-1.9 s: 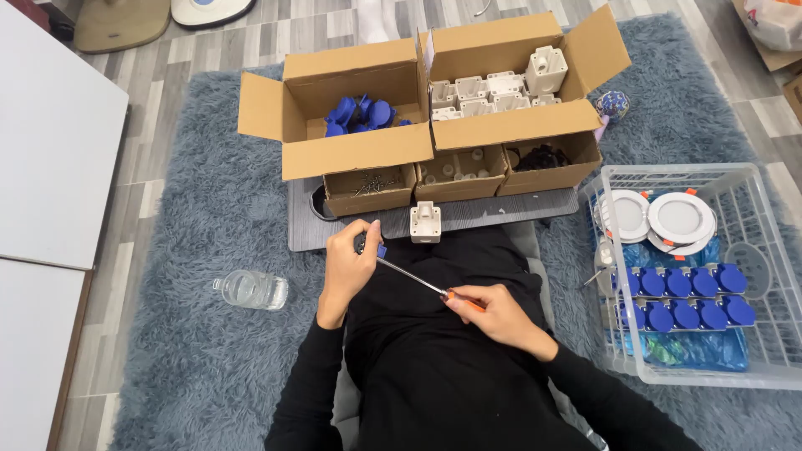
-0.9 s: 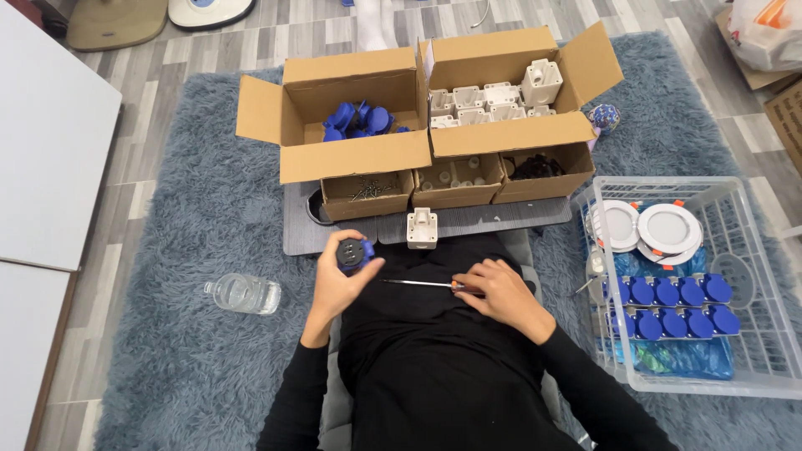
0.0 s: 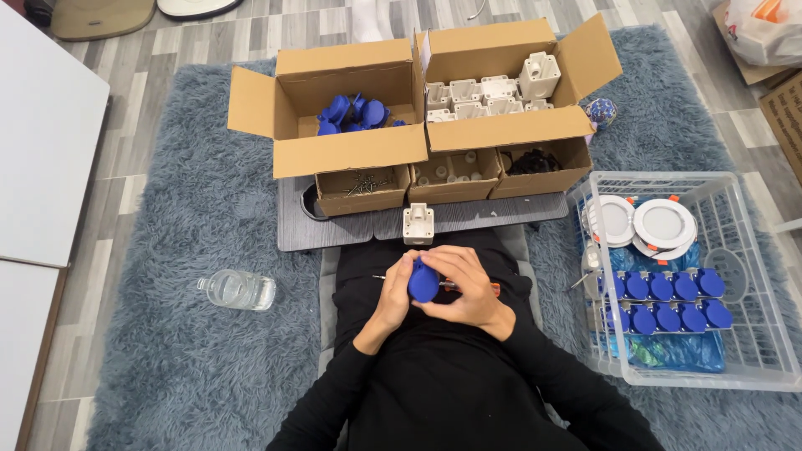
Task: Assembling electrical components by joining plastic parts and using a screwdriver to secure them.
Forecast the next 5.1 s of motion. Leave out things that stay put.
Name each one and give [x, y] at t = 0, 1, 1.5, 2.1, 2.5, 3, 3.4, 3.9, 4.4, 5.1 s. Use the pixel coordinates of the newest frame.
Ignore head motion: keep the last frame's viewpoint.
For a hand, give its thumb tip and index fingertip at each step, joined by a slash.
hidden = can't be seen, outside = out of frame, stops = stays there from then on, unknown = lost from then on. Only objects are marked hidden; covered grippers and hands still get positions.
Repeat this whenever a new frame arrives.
blue socket cover with hinged lid: [424, 282] [421, 292] [424, 295] [420, 292] [426, 275] [440, 268] [424, 270] [366, 202] hidden hidden
round black socket insert: hidden hidden hidden hidden [411, 269] [421, 278] [453, 267] [495, 252] hidden hidden
left hand: [406, 254]/[435, 266] [403, 259]/[431, 272] [407, 268]/[439, 289] [402, 267]/[438, 275] [426, 275]/[431, 253] [440, 293]/[435, 259] [426, 277]/[430, 251] [383, 213]/[370, 189] [341, 131]/[337, 119] [434, 255]/[413, 206]
right hand: [412, 296]/[421, 256] [413, 316]/[421, 270] [453, 268]/[433, 267] [408, 306]/[417, 269] [418, 290]/[428, 251] [437, 276]/[431, 252] [431, 283]/[426, 263] [471, 247]/[470, 233] [484, 234]/[494, 212] [474, 225]/[471, 225]

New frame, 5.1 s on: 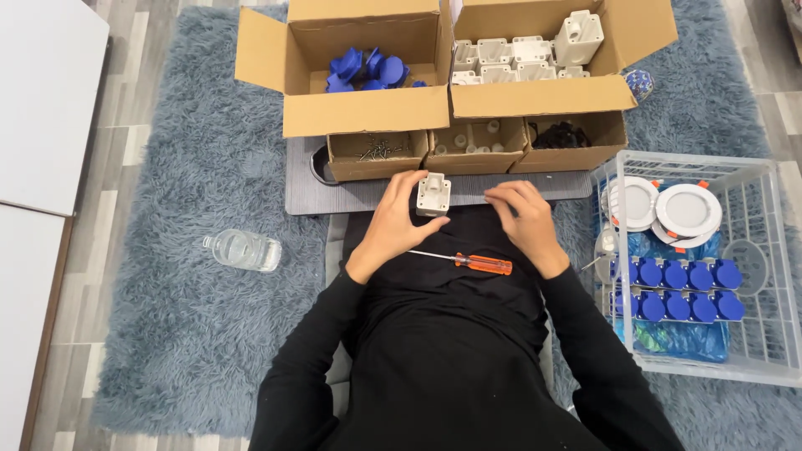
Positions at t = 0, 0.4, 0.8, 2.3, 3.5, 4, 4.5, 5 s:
left hand: [445, 223]/[427, 172] [453, 220]/[435, 176] stops
right hand: [489, 195]/[485, 195] [456, 196]/[451, 194] [451, 192]/[445, 190] [476, 193]/[469, 186] [470, 193]/[465, 190] [443, 210]/[436, 208] stops

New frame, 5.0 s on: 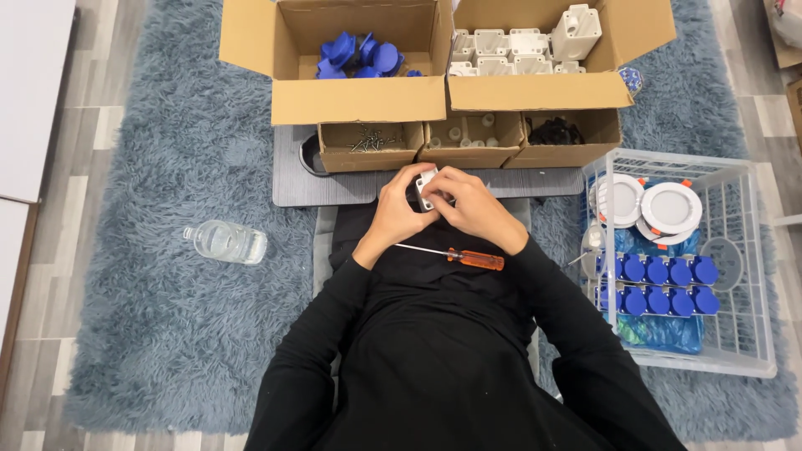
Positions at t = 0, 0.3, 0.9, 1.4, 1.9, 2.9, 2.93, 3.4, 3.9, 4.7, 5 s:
right hand: [434, 197]/[429, 198] [434, 197]/[429, 198] [435, 196]/[427, 198] [435, 196]/[427, 197] [436, 197]/[428, 199] [433, 196]/[428, 198] [433, 196]/[428, 198] [434, 196]/[429, 197] [433, 195]/[428, 197] [455, 179]/[451, 177] [452, 183]/[448, 182]

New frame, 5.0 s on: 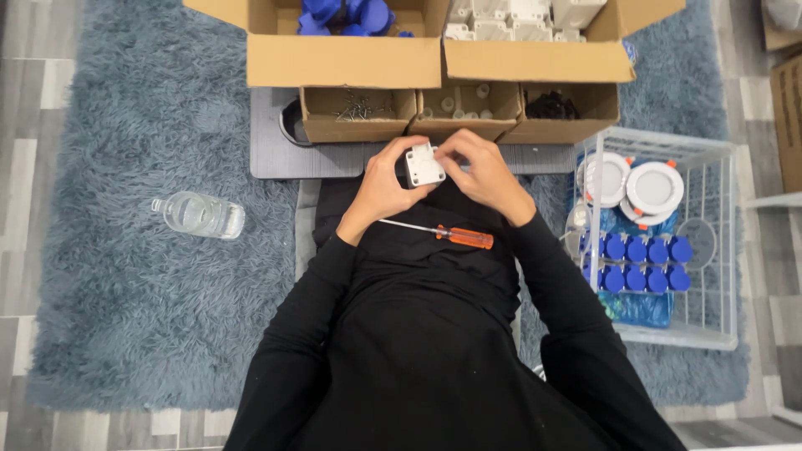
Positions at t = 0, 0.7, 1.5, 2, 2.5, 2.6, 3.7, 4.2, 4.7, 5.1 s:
white plastic socket housing: [424, 165] [417, 177] [434, 178] [432, 185] [450, 203] [459, 204] [484, 207] [477, 205] [468, 210] [465, 217]
left hand: [434, 190]/[428, 139] [432, 195]/[427, 144] [432, 195]/[426, 144] [406, 168]/[419, 150] [426, 212]/[423, 179] [435, 226]/[430, 190] [452, 237]/[442, 170] [447, 226]/[443, 185] [434, 221]/[431, 179] [422, 215]/[426, 180]
right hand: [443, 159]/[440, 158] [439, 161]/[434, 160] [443, 162]/[437, 160] [456, 161]/[449, 159] [460, 187]/[434, 171] [452, 198]/[433, 176] [453, 222]/[452, 179] [449, 224]/[448, 175] [446, 232]/[446, 179] [446, 232]/[441, 194]

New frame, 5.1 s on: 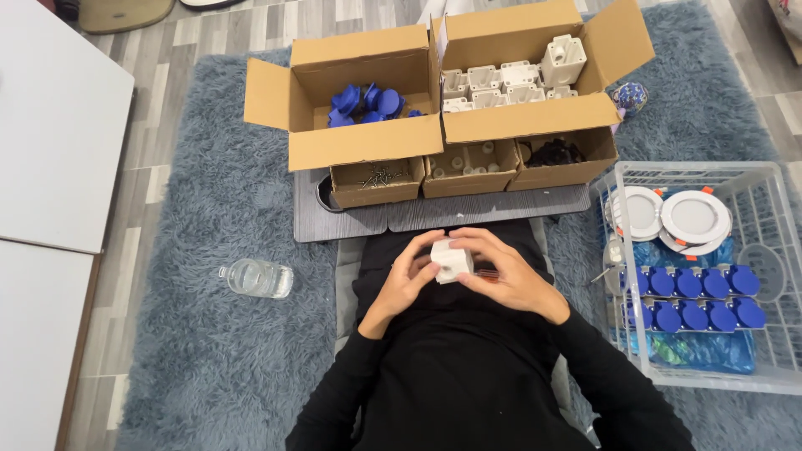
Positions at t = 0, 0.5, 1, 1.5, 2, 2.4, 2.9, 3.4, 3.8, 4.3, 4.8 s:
white plastic socket housing: [451, 261] [443, 231] [496, 88] [531, 83] [512, 131] stops
assembled white socket with blue lid: [749, 314] [749, 314] [749, 314] [749, 314] [749, 314] [749, 314] [749, 314] [749, 314] [606, 180] [732, 304] [653, 296]
left hand: [438, 266]/[440, 233] [455, 281]/[437, 233] [452, 289]/[454, 272] [451, 290]/[451, 272] outside/[505, 443] outside/[562, 442] [496, 450]/[547, 427] outside [361, 344]/[384, 342] [427, 300]/[434, 316] [409, 286]/[414, 284]
right hand: [458, 279]/[450, 244] [470, 240]/[466, 206] [526, 86]/[526, 57] [541, 80]/[563, 59] [688, 261]/[729, 260] [686, 306]/[756, 348] [658, 309]/[667, 351] [632, 232]/[634, 260] [614, 175]/[618, 191] [729, 284]/[744, 290] unknown

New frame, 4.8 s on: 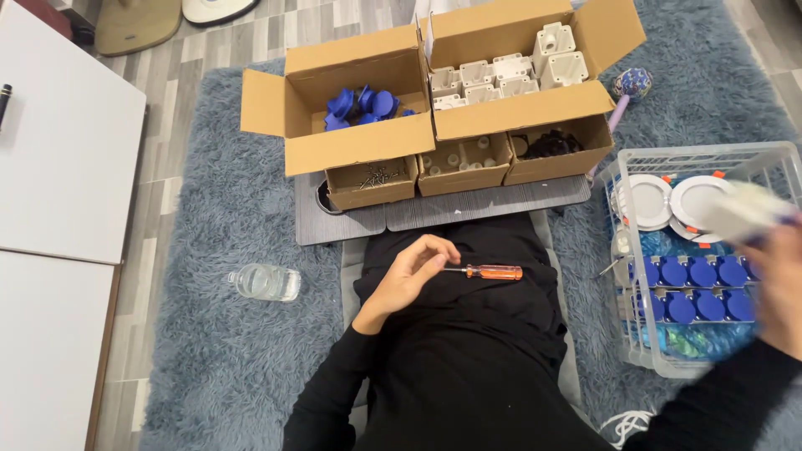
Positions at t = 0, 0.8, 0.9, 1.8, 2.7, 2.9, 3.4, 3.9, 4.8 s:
assembled white socket with blue lid: [695, 256] [415, 216] [418, 215] [425, 223] [427, 220] [424, 219] [422, 222] stops
left hand: [444, 258]/[449, 257] [413, 236]/[400, 203] [415, 234]/[403, 201] [422, 217]/[429, 207] [423, 216]/[427, 205] [431, 212]/[415, 208] [421, 216]/[420, 205] [421, 218]/[427, 206] [425, 212]/[430, 206]

